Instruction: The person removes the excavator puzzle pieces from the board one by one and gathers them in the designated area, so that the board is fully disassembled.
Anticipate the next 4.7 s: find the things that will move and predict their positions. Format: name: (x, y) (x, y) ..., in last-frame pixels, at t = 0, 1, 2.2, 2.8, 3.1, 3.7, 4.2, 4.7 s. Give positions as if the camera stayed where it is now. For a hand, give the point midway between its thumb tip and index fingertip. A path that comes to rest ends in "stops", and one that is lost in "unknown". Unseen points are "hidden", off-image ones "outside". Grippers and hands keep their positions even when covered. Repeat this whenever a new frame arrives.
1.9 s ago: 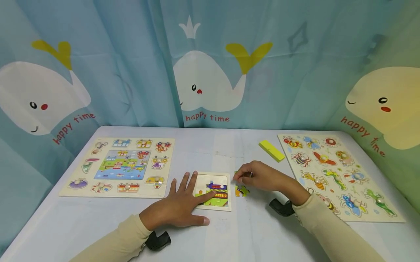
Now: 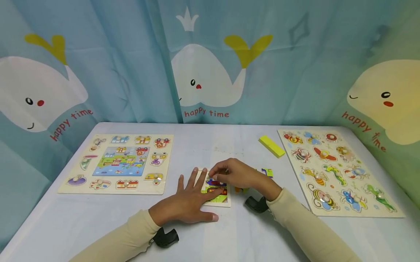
purple excavator center puzzle piece: (213, 184) (213, 183) (212, 184) (215, 177) (219, 175) (237, 178) (245, 180) (256, 188)
right hand: (221, 178) (219, 176) (217, 178) (222, 170) (226, 167) (244, 171) (255, 174) (263, 181)

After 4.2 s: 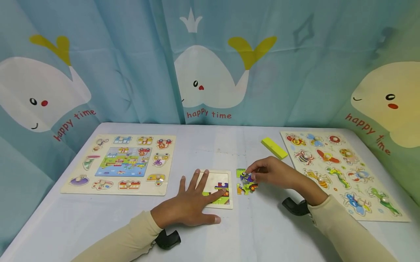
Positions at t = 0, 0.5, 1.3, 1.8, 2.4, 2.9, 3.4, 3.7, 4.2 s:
purple excavator center puzzle piece: (247, 182) (259, 190) stops
right hand: (258, 176) (266, 183) (265, 181) (266, 179) (258, 174) (246, 172) (234, 174) (231, 178) (228, 179)

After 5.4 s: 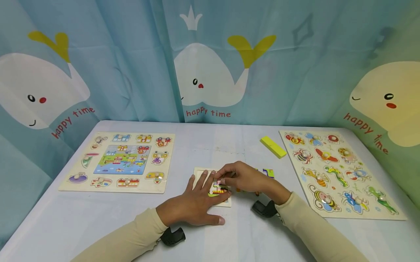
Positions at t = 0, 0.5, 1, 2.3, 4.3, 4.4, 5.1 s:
purple and orange track puzzle piece: (220, 186) (220, 186) (221, 186) (225, 182) (268, 186) (270, 186) (271, 189)
right hand: (226, 181) (227, 180) (229, 183) (232, 176) (275, 185) (276, 184) (279, 181)

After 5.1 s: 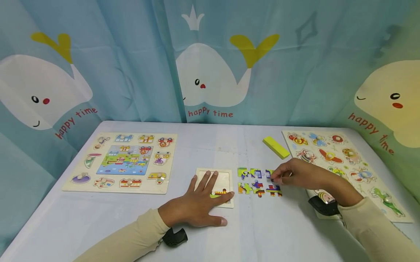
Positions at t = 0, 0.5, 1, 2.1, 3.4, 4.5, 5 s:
green and blue corner puzzle piece: hidden hidden hidden (201, 195) (200, 194) (202, 193) (211, 187)
right hand: (282, 182) (271, 178) (255, 179) (213, 181) (207, 184) (211, 187) (219, 181)

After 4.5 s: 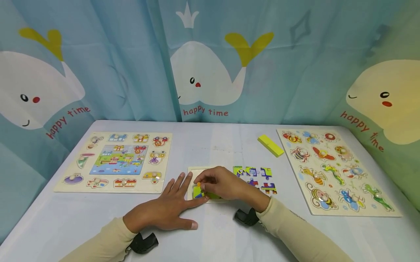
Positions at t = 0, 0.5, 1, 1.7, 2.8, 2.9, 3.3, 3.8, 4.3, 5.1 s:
green and blue corner puzzle piece: (198, 191) (207, 185) (226, 183) (238, 192) (241, 203) stops
right hand: (206, 186) (215, 180) (235, 178) (246, 187) (251, 195) (251, 194) (247, 190) (235, 184) (224, 183) (214, 187)

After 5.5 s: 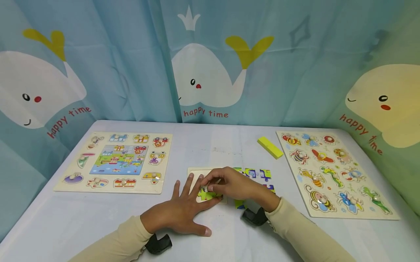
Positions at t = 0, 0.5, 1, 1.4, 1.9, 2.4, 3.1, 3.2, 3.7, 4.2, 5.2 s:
green edge puzzle piece: (206, 194) (205, 194) (207, 193) (206, 193) (208, 190) (220, 187) (239, 194) (242, 195) (253, 198) (253, 204) (255, 204)
right hand: (213, 188) (212, 190) (214, 191) (214, 191) (216, 187) (228, 183) (245, 190) (248, 191) (259, 193) (261, 199) (253, 192)

